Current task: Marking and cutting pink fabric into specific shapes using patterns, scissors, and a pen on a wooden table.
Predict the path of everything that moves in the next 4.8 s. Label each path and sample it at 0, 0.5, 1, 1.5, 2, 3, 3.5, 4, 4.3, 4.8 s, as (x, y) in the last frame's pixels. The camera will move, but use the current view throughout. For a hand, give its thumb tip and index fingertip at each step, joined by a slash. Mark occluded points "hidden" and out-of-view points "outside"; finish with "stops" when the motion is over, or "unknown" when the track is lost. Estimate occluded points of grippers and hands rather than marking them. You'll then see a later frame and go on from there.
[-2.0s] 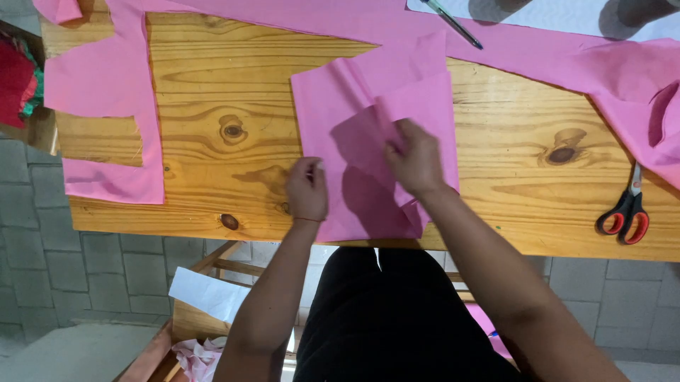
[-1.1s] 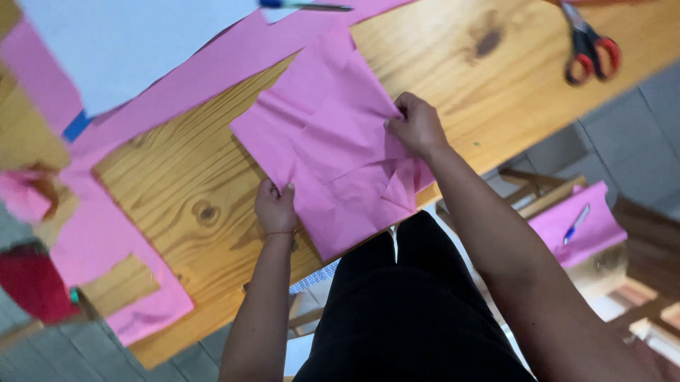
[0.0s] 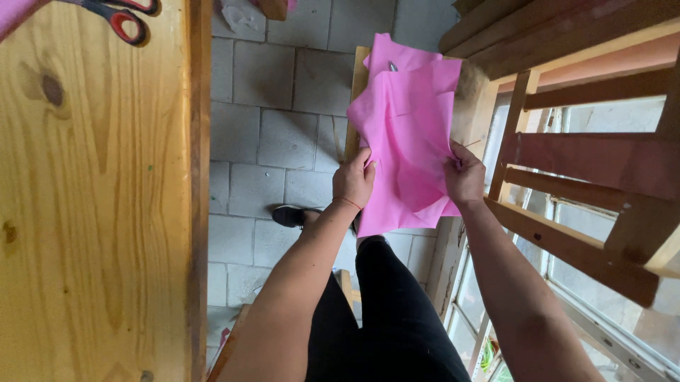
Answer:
cut pink fabric piece: (409, 149) (396, 133) stops
gray cylindrical weight: outside outside outside outside outside outside outside (365, 66) (381, 160) (377, 171)
left hand: (374, 163)/(372, 156) (365, 201)/(364, 172) (131, 303)/(116, 291) (52, 321)/(35, 313) outside (97, 150)/(60, 128) (168, 51)/outside (168, 70)/(156, 23) (162, 65)/(150, 21) (125, 82)/(114, 52)
right hand: (445, 161)/(442, 141) (447, 162)/(466, 143) (152, 132)/(147, 127) outside outside outside outside (364, 97)/(395, 65) (376, 175)/(401, 153) (374, 184)/(404, 164)

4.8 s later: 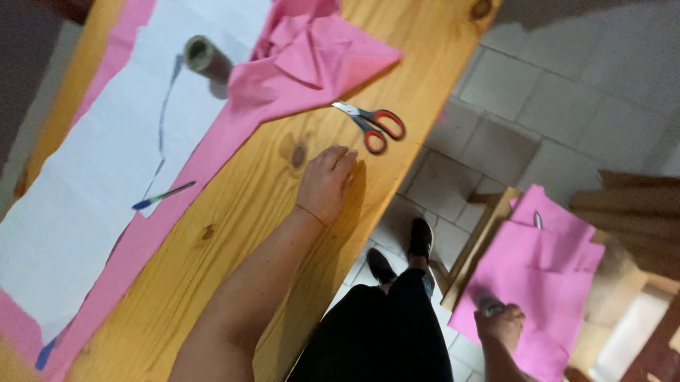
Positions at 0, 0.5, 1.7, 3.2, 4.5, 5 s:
gray cylindrical weight: (490, 307) hidden (402, 288) hidden hidden hidden
gray cylindrical weight: (204, 56) (204, 56) (389, 71) hidden hidden hidden
white pattern piece with blue chevron back: (85, 196) (85, 196) (85, 196) (85, 196) (108, 187) (3, 217)
blue-capped pen: (164, 195) (164, 195) (164, 195) (164, 195) (160, 191) (148, 208)
left hand: (349, 173)/(356, 154) (223, 216)/(210, 200) (214, 243)/(190, 227) (183, 267)/(165, 252) (133, 226)/(100, 225) outside
right hand: (475, 312)/(513, 308) (466, 244)/(507, 233) (372, 86)/(399, 33) unknown

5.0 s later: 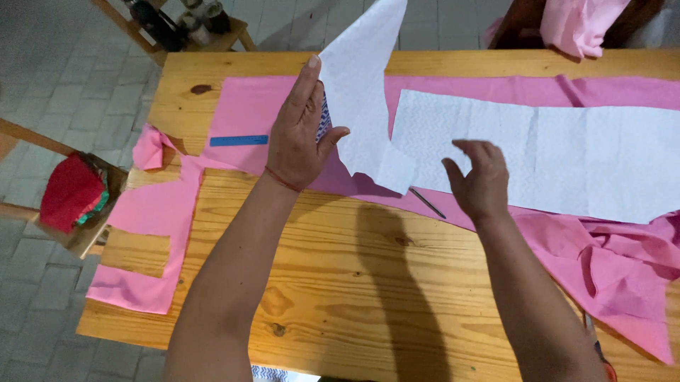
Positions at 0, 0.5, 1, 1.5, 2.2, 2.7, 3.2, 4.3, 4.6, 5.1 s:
white pattern piece with blue chevron back: (356, 95) (343, 135) (387, 194) (399, 260) (379, 239) (367, 249) (370, 245) outside outside outside
left hand: (349, 126)/(322, 77) (201, 171)/(184, 152) (291, 280)/(268, 237) (399, 361)/(402, 320) (355, 305)/(358, 320) (363, 318)/(340, 291) (379, 317)/(371, 295) outside outside outside

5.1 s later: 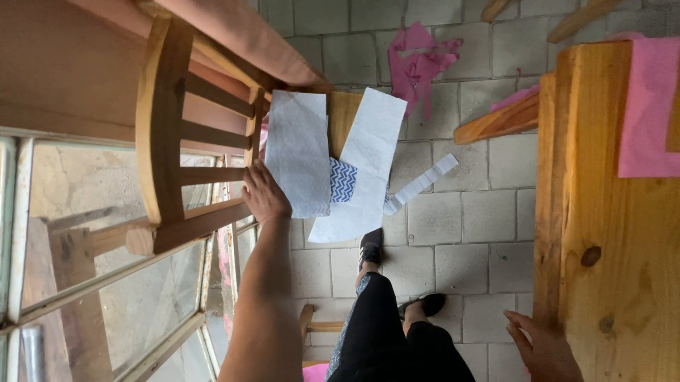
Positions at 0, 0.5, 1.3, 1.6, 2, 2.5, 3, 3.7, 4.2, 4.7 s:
left hand: (267, 183)/(255, 159) (344, 216)/(349, 205) (624, 358)/(642, 344) (641, 377)/(664, 367) (654, 327)/(675, 310) outside (638, 153)/(668, 131) (673, 146)/outside (675, 157)/outside outside
right hand: (509, 327)/(506, 312) (528, 373)/(532, 357) outside outside outside outside outside outside outside outside

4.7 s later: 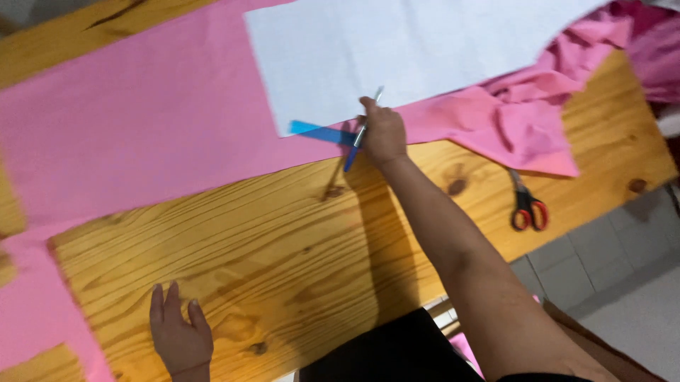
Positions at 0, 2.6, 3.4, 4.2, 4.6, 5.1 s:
blue-capped pen: (363, 129) hidden hidden (396, 122) stops
red and black scissors: (526, 204) (324, 276) (157, 282) (173, 289) (284, 281) (293, 273)
irregular pink fabric scrap: (37, 308) (37, 308) (42, 312) (26, 321) (14, 326) (81, 354)
left hand: (189, 300)/(172, 282) (78, 270)/(68, 253) (113, 213)/(108, 215) (92, 225)/(88, 224) (83, 265)/(82, 268) outside
right hand: (365, 121)/(361, 101) (337, 311)/(328, 297) (165, 301)/(180, 299) (182, 307)/(193, 311) (289, 302)/(289, 302) (303, 293)/(303, 290)

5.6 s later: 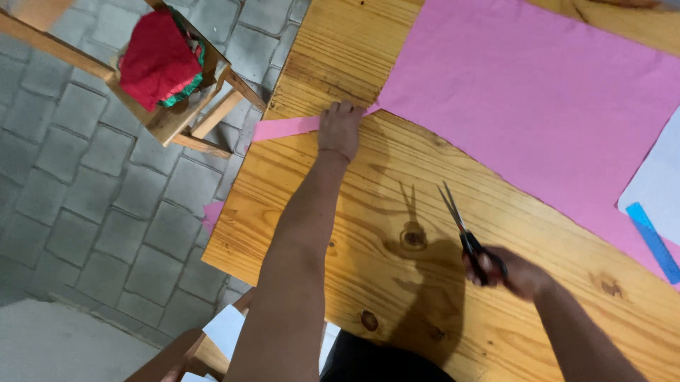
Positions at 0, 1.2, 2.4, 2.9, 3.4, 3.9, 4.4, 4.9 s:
red and black scissors: (467, 238) (397, 112) (387, 142) (547, 312) outside outside outside outside
irregular pink fabric scrap: (289, 127) (294, 126) (264, 134) hidden hidden hidden hidden hidden
left hand: (358, 123)/(363, 112) (359, 132)/(357, 133) (272, 144)/(272, 143) (398, 192)/(401, 162) (546, 286)/(552, 251) (544, 277)/(547, 243) (545, 280)/(545, 246) (528, 246)/(519, 216)
right hand: (480, 260)/(465, 268) (425, 151)/(432, 150) (398, 184)/(406, 185) (503, 326)/(500, 321) outside outside outside outside

